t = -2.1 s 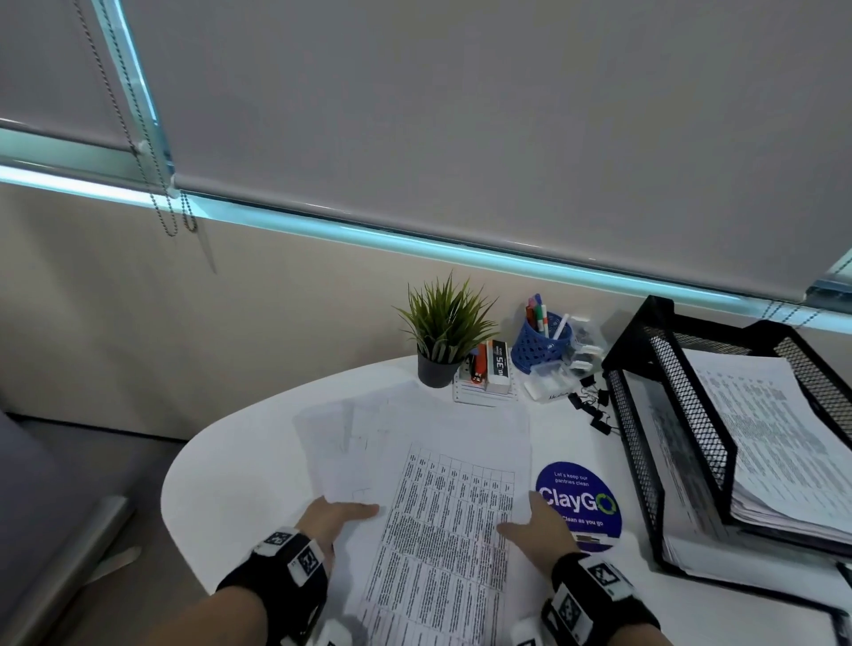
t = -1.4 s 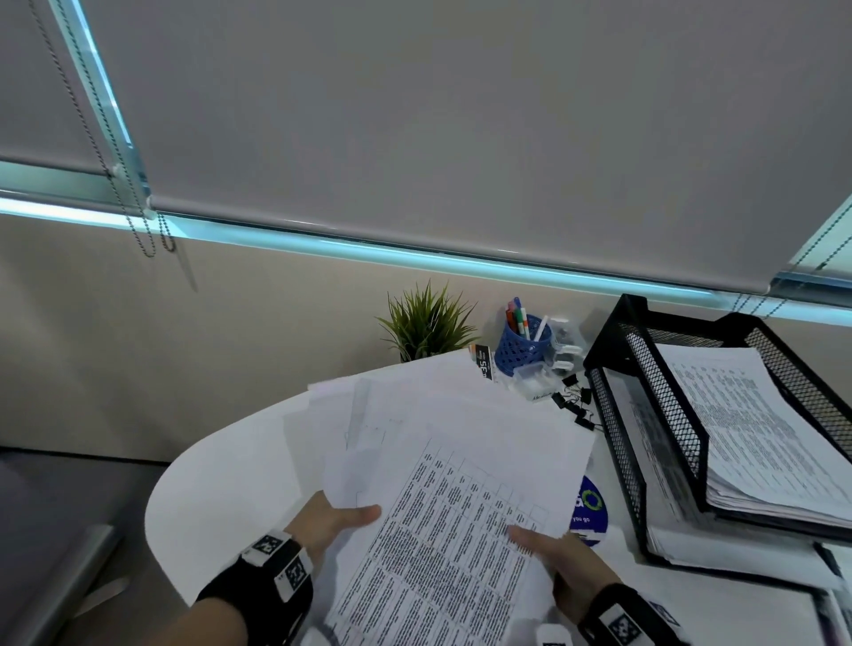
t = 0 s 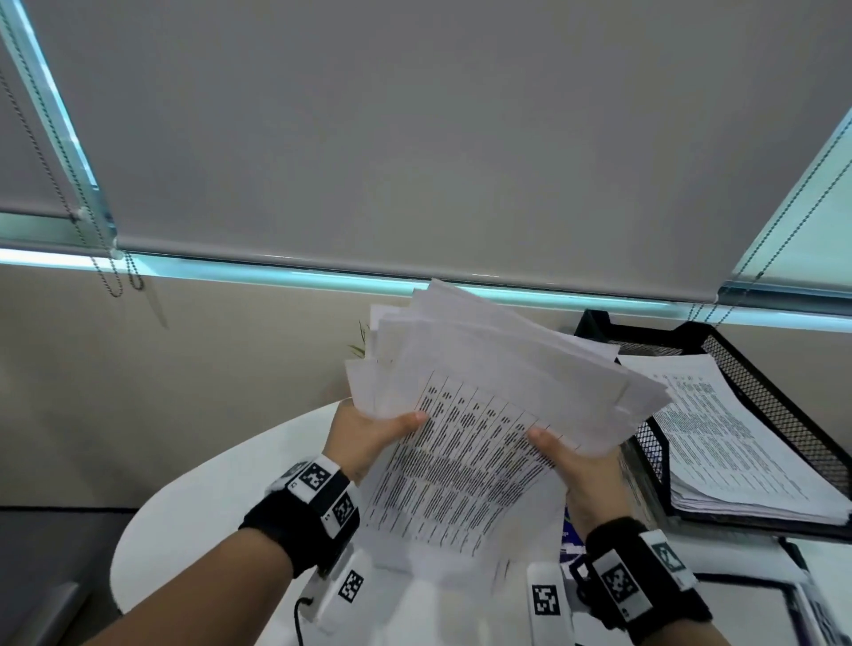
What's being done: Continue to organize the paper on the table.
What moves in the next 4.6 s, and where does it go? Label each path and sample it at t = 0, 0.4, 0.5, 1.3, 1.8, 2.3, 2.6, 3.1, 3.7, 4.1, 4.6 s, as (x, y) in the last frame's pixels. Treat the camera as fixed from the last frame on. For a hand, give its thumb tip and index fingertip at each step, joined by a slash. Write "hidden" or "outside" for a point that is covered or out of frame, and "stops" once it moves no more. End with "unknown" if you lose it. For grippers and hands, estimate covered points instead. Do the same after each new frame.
stack of printed paper sheets: (477, 429) (486, 374) (487, 374) (497, 375) (485, 400) (491, 414) (477, 433) (468, 438) (457, 466) (474, 392) (469, 420)
left hand: (426, 415)/(406, 386) (422, 368)/(401, 351) (420, 365)/(402, 357) (435, 367)/(411, 354) (433, 408)/(415, 388) (443, 385)/(427, 357) (435, 410)/(418, 390) (433, 412)/(416, 393) (425, 435)/(413, 412) (429, 373)/(413, 358) (425, 419)/(411, 399)
right hand: (529, 436)/(556, 399) (535, 397)/(548, 367) (531, 400)/(546, 372) (539, 408)/(546, 386) (527, 421)/(535, 388) (541, 397)/(560, 360) (533, 431)/(527, 422) (519, 418)/(518, 408) (500, 455)/(507, 438) (527, 394)/(529, 387) (500, 439)/(509, 416)

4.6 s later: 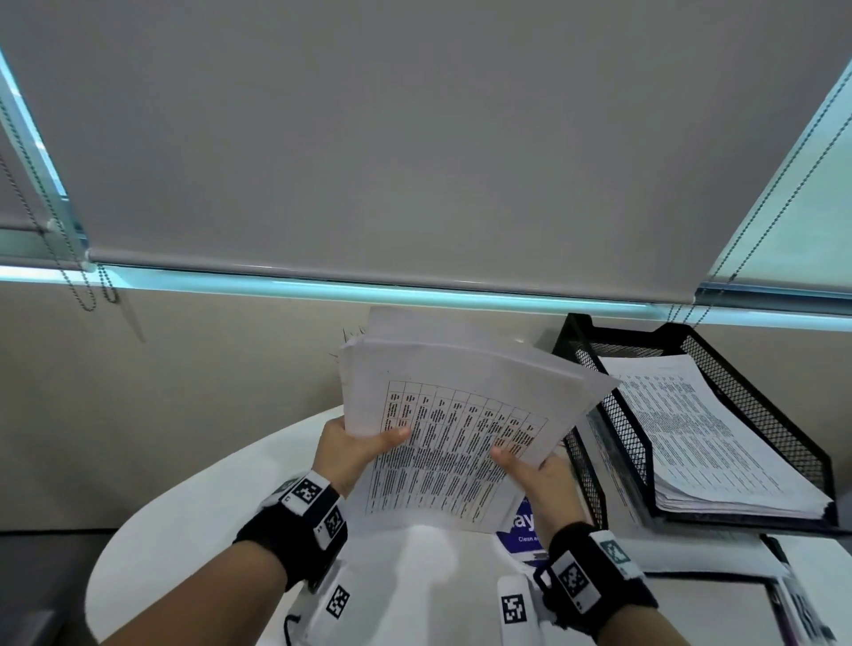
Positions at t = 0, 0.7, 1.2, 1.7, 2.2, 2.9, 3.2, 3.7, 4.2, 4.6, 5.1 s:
stack of printed paper sheets: (455, 429) (447, 426) (446, 435) (439, 442) (434, 451) (457, 448) (456, 448) (458, 449) (458, 454) (461, 443) (479, 531)
left hand: (411, 430)/(396, 410) (401, 417)/(391, 399) (415, 422)/(397, 403) (410, 427)/(397, 403) (412, 423)/(393, 405) (411, 384)/(390, 369) (392, 332)/(394, 338) (426, 407)/(404, 378) (422, 437)/(409, 415) (419, 464)/(409, 451) (433, 503)/(428, 485)
right hand: (487, 447)/(496, 424) (507, 413)/(507, 401) (551, 332)/(528, 347) (528, 345)/(533, 337) (546, 380)/(543, 340) (502, 430)/(508, 403) (500, 434)/(509, 401) (503, 433)/(513, 403) (489, 453)/(508, 422) (486, 479)/(514, 480) (537, 536)/(533, 520)

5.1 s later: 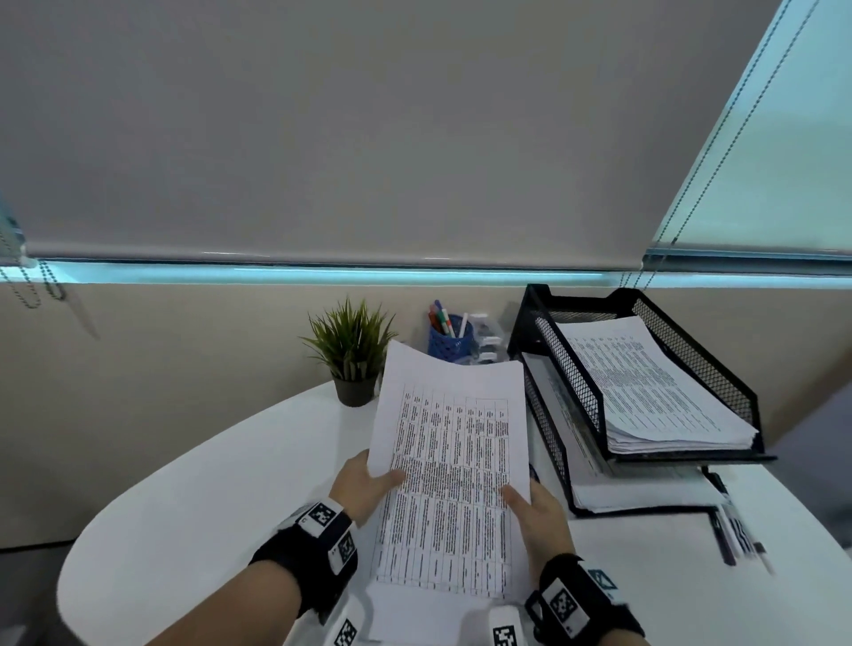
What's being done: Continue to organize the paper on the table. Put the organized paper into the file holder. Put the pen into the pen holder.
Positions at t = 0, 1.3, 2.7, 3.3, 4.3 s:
stack of printed paper sheets: (447, 486) (671, 515) (703, 484) stops
purple pen and white pen: (723, 535) (723, 535) (723, 535) (723, 535) (718, 508)
black-capped marker and thin pen: (739, 529) (739, 529) (739, 529) (739, 529) (761, 515)
left hand: (405, 467)/(400, 452) (621, 560)/(618, 510) (604, 488)/(575, 472) (719, 530)/(727, 532) (719, 541)/(698, 530)
right hand: (503, 487)/(499, 475) (692, 502)/(687, 474) (730, 485)/(742, 494) (757, 534)/(764, 526) (769, 533)/(761, 517)

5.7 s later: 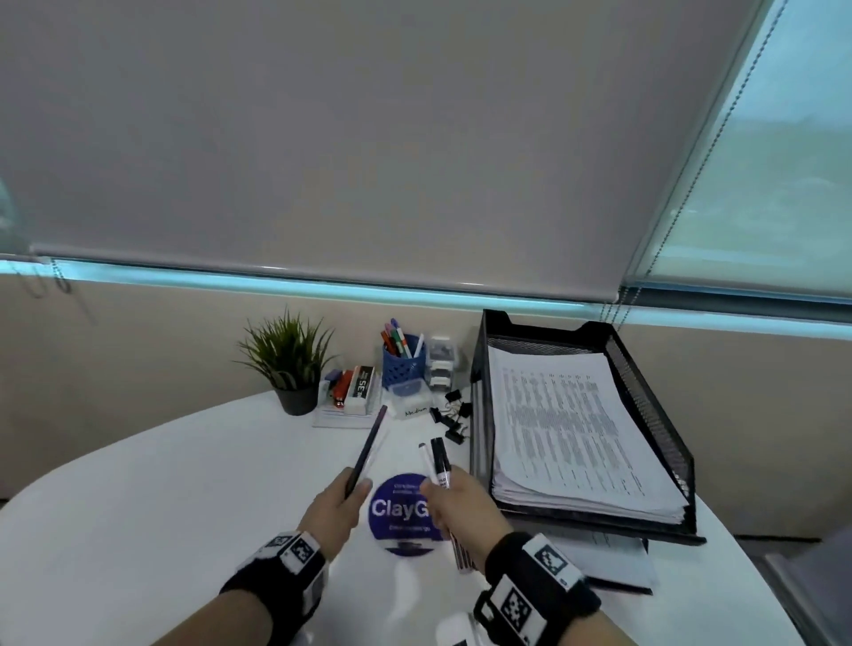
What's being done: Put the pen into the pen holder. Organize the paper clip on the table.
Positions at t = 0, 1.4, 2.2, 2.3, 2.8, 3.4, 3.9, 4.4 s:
purple pen and white pen: (363, 457) (377, 294) (397, 330) (398, 331) (408, 335) stops
black-capped marker and thin pen: (446, 490) (415, 350) stops
black binder clip: (454, 437) hidden hidden hidden hidden (418, 395) (402, 399) (402, 399)
black binder clip: (437, 414) (437, 414) (437, 414) (437, 414) (437, 414) (436, 415) (436, 417) (420, 394)
left hand: (370, 478)/(364, 498) (385, 305)/(388, 307) (403, 319)/(402, 306) (399, 325)/(397, 310) (376, 392)/(376, 371) (366, 425)/(369, 402) (370, 456)/(367, 419) (376, 469)/(367, 420)
right hand: (426, 481)/(433, 493) (416, 331)/(428, 317) (443, 383)/(444, 377) (442, 395)/(446, 391) (448, 437)/(453, 421) (415, 394)/(419, 387) (441, 425)/(448, 415) (416, 394)/(415, 384)

